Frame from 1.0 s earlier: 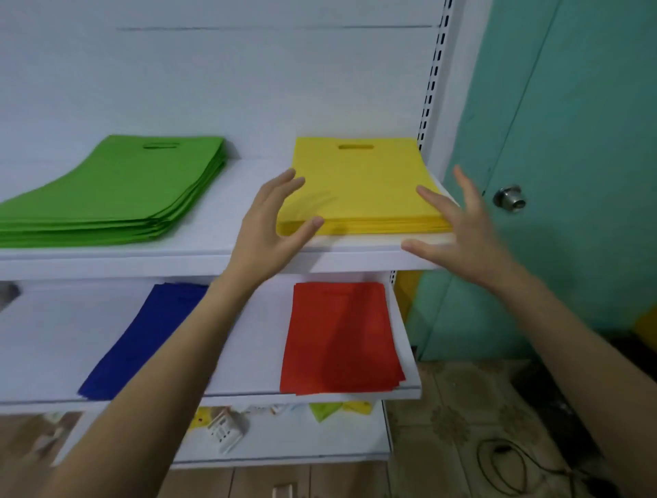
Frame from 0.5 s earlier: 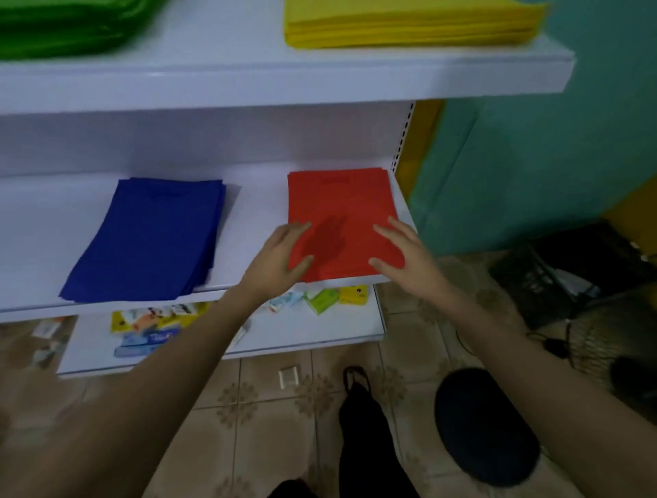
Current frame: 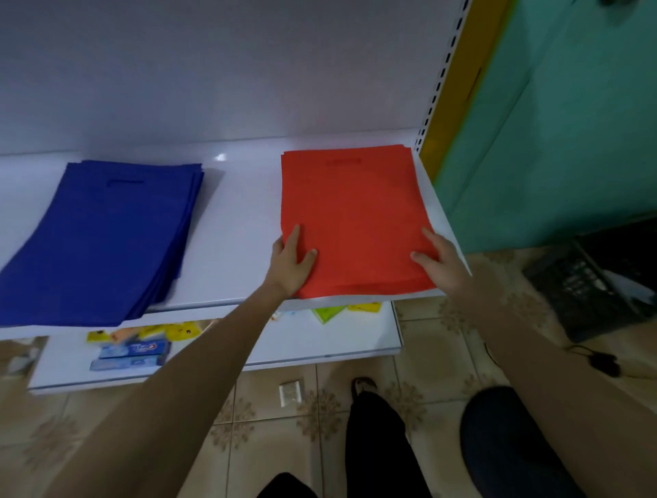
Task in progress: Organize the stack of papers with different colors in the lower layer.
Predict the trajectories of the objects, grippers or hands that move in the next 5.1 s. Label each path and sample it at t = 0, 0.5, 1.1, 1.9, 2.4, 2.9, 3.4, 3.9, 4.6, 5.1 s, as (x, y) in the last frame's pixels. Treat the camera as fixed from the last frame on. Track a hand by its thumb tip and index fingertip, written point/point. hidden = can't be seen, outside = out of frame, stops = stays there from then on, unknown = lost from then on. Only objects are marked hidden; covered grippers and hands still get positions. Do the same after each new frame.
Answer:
stack of red bags: (355, 220) (356, 217) (354, 217) (355, 217) (357, 220) (340, 216) (342, 215) (359, 214) (372, 214) (372, 214)
left hand: (314, 250)/(295, 226) (320, 258)/(305, 226) (332, 299)/(313, 243) (305, 228)/(292, 212) (307, 187)/(293, 165) (220, 232)/(198, 207) (275, 263)/(260, 242) (323, 243)/(295, 221) (76, 266)/(63, 244) (37, 280)/(30, 260)
right hand: (410, 253)/(420, 228) (404, 273)/(412, 234) (413, 276)/(409, 248) (407, 221)/(417, 200) (394, 179)/(401, 159) (342, 199)/(357, 167) (393, 245)/(420, 220) (411, 240)/(418, 213) (213, 272)/(213, 237) (112, 304)/(143, 258)

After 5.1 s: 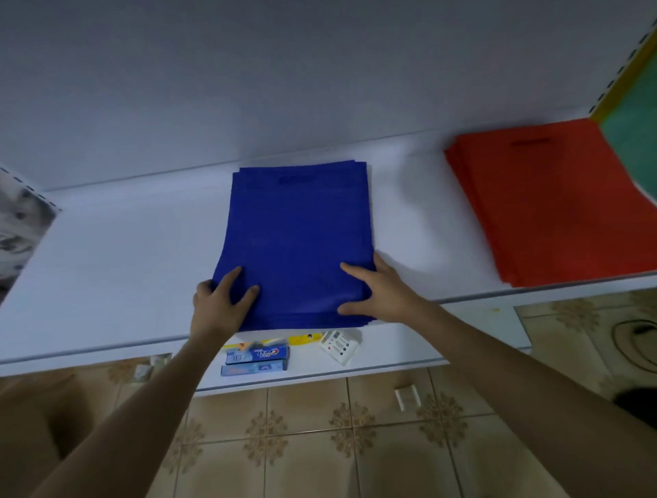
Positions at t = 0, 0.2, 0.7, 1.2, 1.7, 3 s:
left hand: (254, 285)/(236, 267) (247, 288)/(230, 266) (251, 290)/(240, 258) (240, 250)/(223, 235) (247, 200)/(242, 192) (267, 307)/(256, 260)
right hand: (335, 306)/(341, 259) (335, 305)/(342, 257) (343, 308)/(345, 262) (357, 223)/(371, 202) (335, 181)/(342, 164) (337, 302)/(342, 250)

